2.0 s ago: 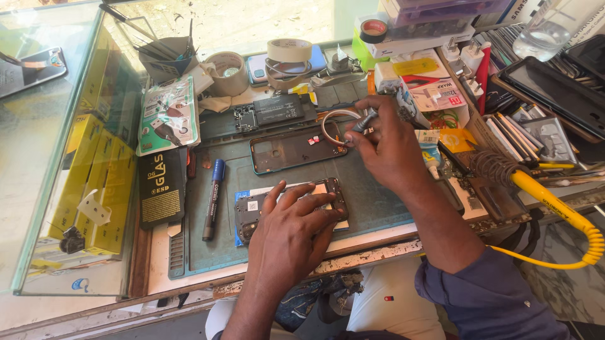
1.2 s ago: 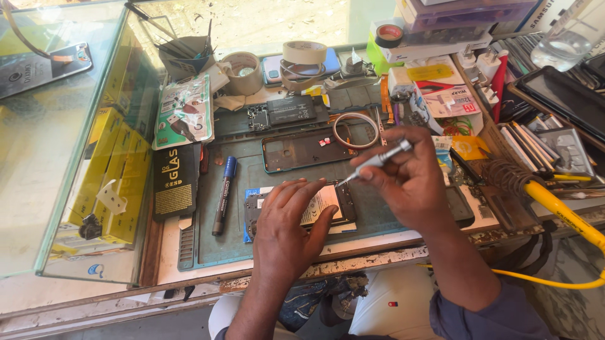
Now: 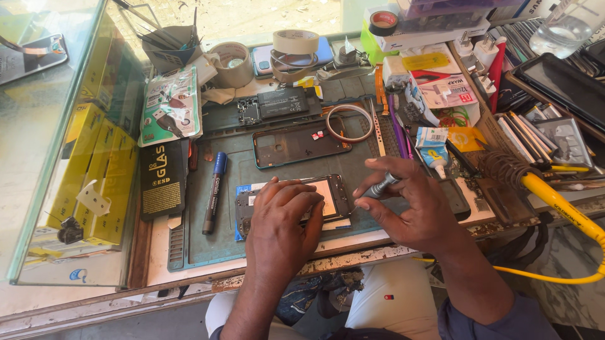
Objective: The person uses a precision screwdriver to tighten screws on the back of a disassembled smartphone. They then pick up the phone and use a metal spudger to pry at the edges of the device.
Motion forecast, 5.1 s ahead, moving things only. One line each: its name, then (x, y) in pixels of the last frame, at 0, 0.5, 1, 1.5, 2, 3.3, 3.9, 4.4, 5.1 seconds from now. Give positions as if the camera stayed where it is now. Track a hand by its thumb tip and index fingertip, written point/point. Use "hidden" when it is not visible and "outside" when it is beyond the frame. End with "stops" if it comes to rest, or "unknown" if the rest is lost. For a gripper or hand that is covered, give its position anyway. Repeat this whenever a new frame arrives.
right hand: (364, 203)/(372, 161) (358, 204)/(362, 161) (358, 205)/(364, 162) (363, 200)/(378, 157) (361, 187)/(385, 156) (356, 195)/(381, 160) stops

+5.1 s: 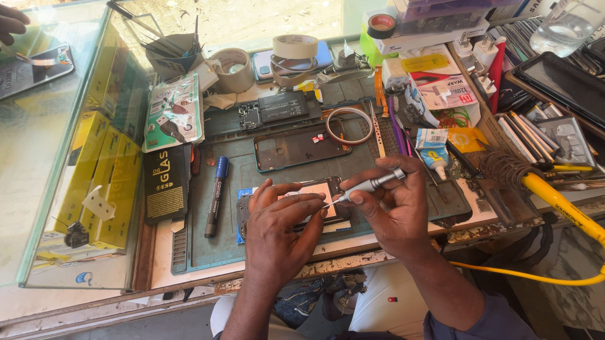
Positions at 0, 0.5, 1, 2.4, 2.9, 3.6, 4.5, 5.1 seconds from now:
silver precision screwdriver: (367, 187) (366, 187) (366, 188) (366, 189) (382, 189) (371, 194) (354, 200) (364, 191)
right hand: (356, 196)/(381, 161) (356, 196)/(381, 161) (357, 198)/(380, 161) (356, 199)/(380, 163) (370, 198)/(400, 159) (358, 208)/(370, 169) (354, 211)/(345, 176) (355, 209)/(352, 167)

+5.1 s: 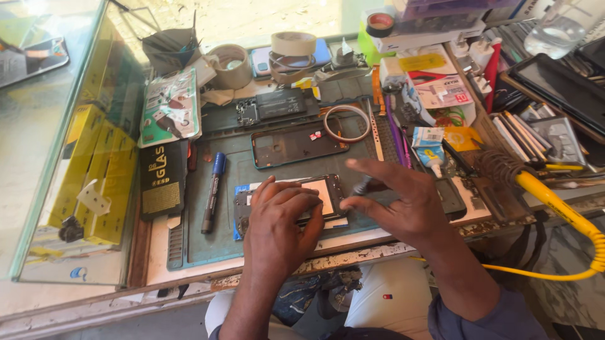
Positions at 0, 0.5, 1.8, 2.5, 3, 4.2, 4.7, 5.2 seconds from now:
silver precision screwdriver: (361, 188) (363, 189) (363, 184) (360, 185) (376, 155) (350, 176) (347, 171) (343, 167)
left hand: (318, 209)/(316, 201) (320, 210)/(318, 202) (317, 209)/(319, 201) (317, 208)/(318, 200) (331, 216)/(316, 180) (342, 227)/(310, 179) (343, 223)/(311, 179) (343, 221)/(311, 176)
right hand: (352, 207)/(350, 164) (356, 207)/(356, 164) (360, 193)/(376, 159) (356, 195)/(371, 161) (366, 168)/(389, 124) (345, 195)/(349, 154) (339, 185)/(341, 143) (335, 180)/(338, 138)

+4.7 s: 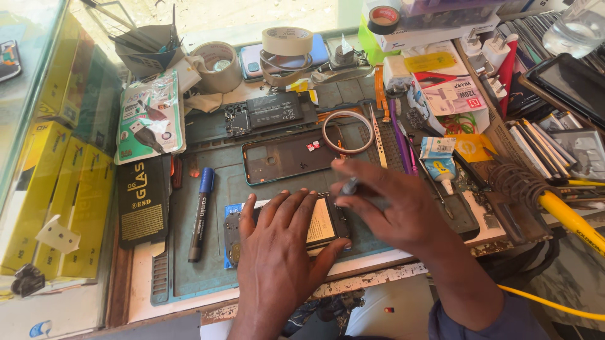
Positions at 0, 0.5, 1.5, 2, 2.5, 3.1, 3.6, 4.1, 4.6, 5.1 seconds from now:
silver precision screwdriver: (349, 188) (345, 184) (357, 177) (356, 175) (365, 136) (370, 157) (361, 182) (357, 186) (358, 192) (362, 197)
left hand: (345, 242)/(309, 194) (345, 240)/(310, 191) (345, 239)/(312, 189) (347, 239)/(311, 189) (346, 238)/(311, 189) (330, 224)/(310, 183) (319, 225)/(321, 209) (317, 225)/(317, 218) (317, 226)/(317, 213) (327, 232)/(318, 207)
right hand: (340, 202)/(342, 158) (336, 197)/(339, 153) (339, 199)/(341, 146) (349, 196)/(356, 144) (353, 149)/(365, 115) (363, 165)/(382, 127) (356, 191)/(372, 146) (352, 196)/(369, 150) (349, 206)/(371, 159) (353, 204)/(366, 162)

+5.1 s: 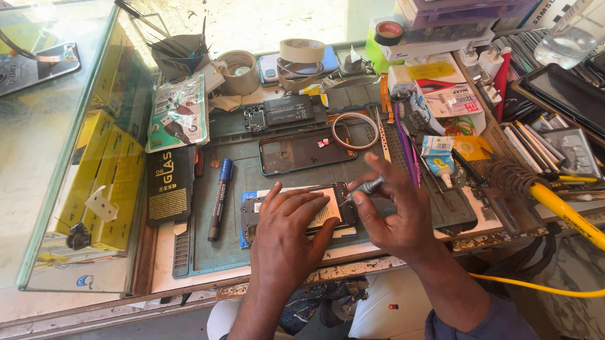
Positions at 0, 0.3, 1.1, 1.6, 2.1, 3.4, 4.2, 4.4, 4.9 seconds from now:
silver precision screwdriver: (367, 188) (366, 190) (355, 186) (357, 184) (350, 188) (329, 186) (337, 184) (335, 185) (331, 187)
opened smartphone with white battery: (300, 212) (299, 212) (299, 211) (299, 212) (299, 212) (309, 204) (314, 203) stops
left hand: (334, 222)/(325, 198) (334, 222)/(326, 200) (336, 220)/(326, 201) (334, 221)/(325, 200) (335, 219)/(326, 200) (247, 224)/(251, 206) (258, 216)/(260, 208) (258, 218)/(258, 208) (257, 226)/(258, 223)
right hand: (359, 195)/(371, 155) (358, 197)/(367, 157) (340, 206)/(337, 162) (345, 202)/(344, 156) (346, 207)/(340, 160) (322, 237)/(310, 175) (331, 234)/(317, 173) stops

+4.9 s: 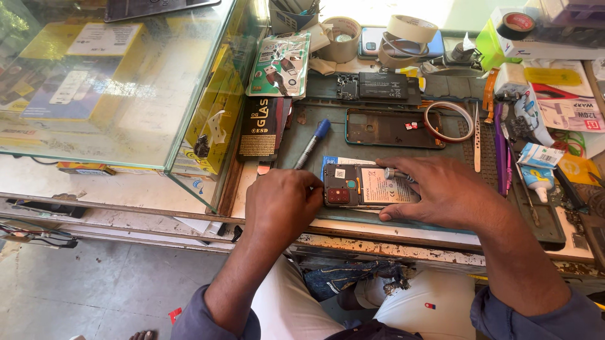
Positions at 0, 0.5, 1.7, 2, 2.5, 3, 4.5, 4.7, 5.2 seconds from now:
silver precision screwdriver: (397, 174) (395, 173) (427, 98) (413, 89) (400, 130) (411, 104) (366, 144) stops
opened smartphone with white battery: (374, 186) (374, 187) (372, 188) (373, 188) (395, 194) stops
blue-capped marker pen: (310, 149) (295, 144) stops
left hand: (317, 190)/(318, 188) (316, 205)/(314, 207) (340, 209)/(315, 161) (343, 217)/(316, 162) (363, 221)/(335, 162) (365, 220)/(334, 162) (339, 177)/(335, 170) (337, 177)/(335, 171) (333, 177)/(335, 167)
right hand: (381, 219)/(380, 159) (379, 218)/(383, 162) (419, 115)/(420, 96) (399, 104)/(406, 85) (398, 138)/(392, 138) (400, 113)/(394, 111) (367, 156)/(363, 140) stops

